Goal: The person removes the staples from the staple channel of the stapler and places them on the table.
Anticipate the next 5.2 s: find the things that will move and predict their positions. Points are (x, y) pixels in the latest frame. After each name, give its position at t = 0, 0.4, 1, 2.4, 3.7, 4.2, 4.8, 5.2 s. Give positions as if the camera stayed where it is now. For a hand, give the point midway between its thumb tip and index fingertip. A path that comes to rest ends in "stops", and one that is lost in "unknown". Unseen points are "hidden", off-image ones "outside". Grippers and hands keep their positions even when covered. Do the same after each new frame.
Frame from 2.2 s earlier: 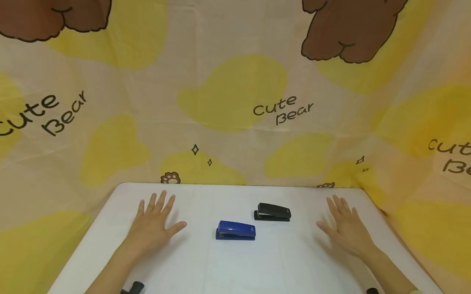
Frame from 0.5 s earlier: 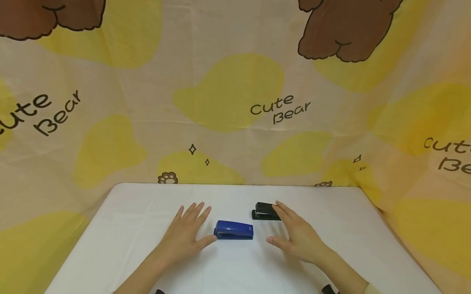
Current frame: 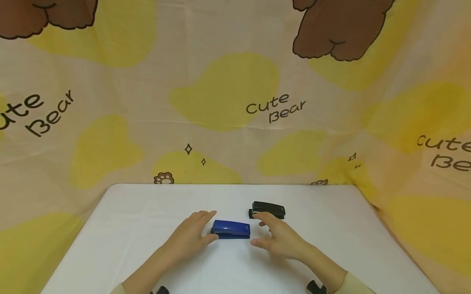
blue stapler: (231, 229) (231, 229) (234, 233) (239, 243) (236, 242) (236, 243) (240, 243) (241, 242)
left hand: (213, 225) (216, 229) (218, 233) (218, 249) stops
right hand: (249, 228) (245, 231) (247, 234) (236, 239) (228, 244) (232, 242) (238, 238) (243, 237)

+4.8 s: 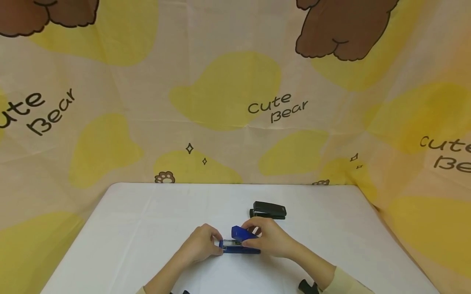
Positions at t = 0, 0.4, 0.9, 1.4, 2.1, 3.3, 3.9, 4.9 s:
blue stapler: (241, 243) (242, 243) (243, 244) (247, 244) (253, 244) (257, 244) (257, 244) (249, 245)
right hand: (239, 239) (245, 237) (251, 237) (262, 236) (275, 237) (281, 245) (279, 226) (248, 237)

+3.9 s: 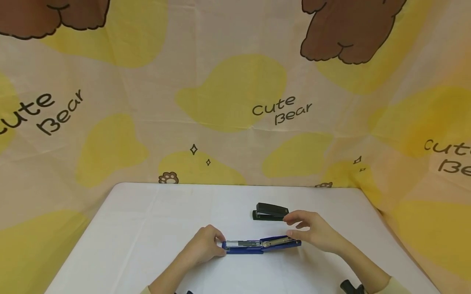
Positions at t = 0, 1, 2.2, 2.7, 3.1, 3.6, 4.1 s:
blue stapler: (261, 245) (252, 246) (265, 242) (269, 242) stops
right hand: (283, 228) (252, 238) (233, 250) (236, 244) (232, 244) stops

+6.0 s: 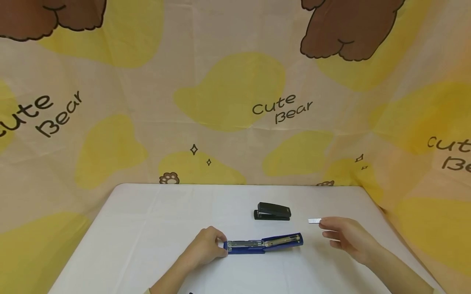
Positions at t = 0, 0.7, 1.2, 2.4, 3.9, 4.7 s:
blue stapler: (263, 244) (263, 244) (263, 245) (263, 245) (262, 244) (244, 241)
silver strip of staples: (314, 220) (321, 236) (322, 238) hidden hidden (323, 239)
left hand: (224, 249) (225, 249) (224, 250) (224, 250) (223, 250) (205, 245)
right hand: (317, 223) (323, 237) (326, 242) (314, 227) (296, 241) (276, 238)

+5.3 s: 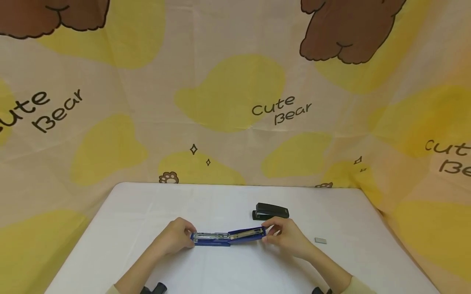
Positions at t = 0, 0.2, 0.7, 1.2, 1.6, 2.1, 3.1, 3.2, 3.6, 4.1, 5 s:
blue stapler: (229, 238) (222, 236) (208, 231) (199, 226) (190, 224) (183, 222) (176, 223) stops
left hand: (191, 241) (186, 239) (172, 233) (161, 230) (153, 227) (146, 226) (157, 199) (161, 196) (184, 190) (219, 196) (255, 207)
right hand: (259, 234) (253, 233) (238, 229) (227, 223) (218, 220) (212, 220) (227, 212) (233, 211) (252, 209) (273, 206) (284, 211)

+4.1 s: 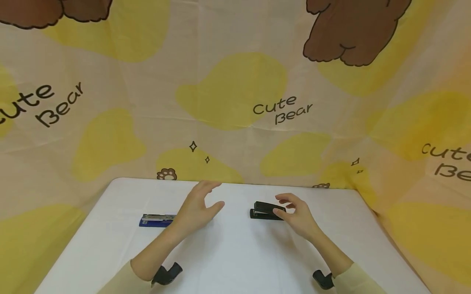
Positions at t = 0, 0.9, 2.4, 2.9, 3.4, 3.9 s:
black stapler: (268, 211) (268, 211) (268, 217) (266, 222) (263, 228) (258, 234)
left hand: (219, 194) (254, 206) (253, 214) (251, 219) (247, 227) (241, 233)
right hand: (272, 205) (282, 210) (278, 220) (278, 226) (276, 232) (270, 238)

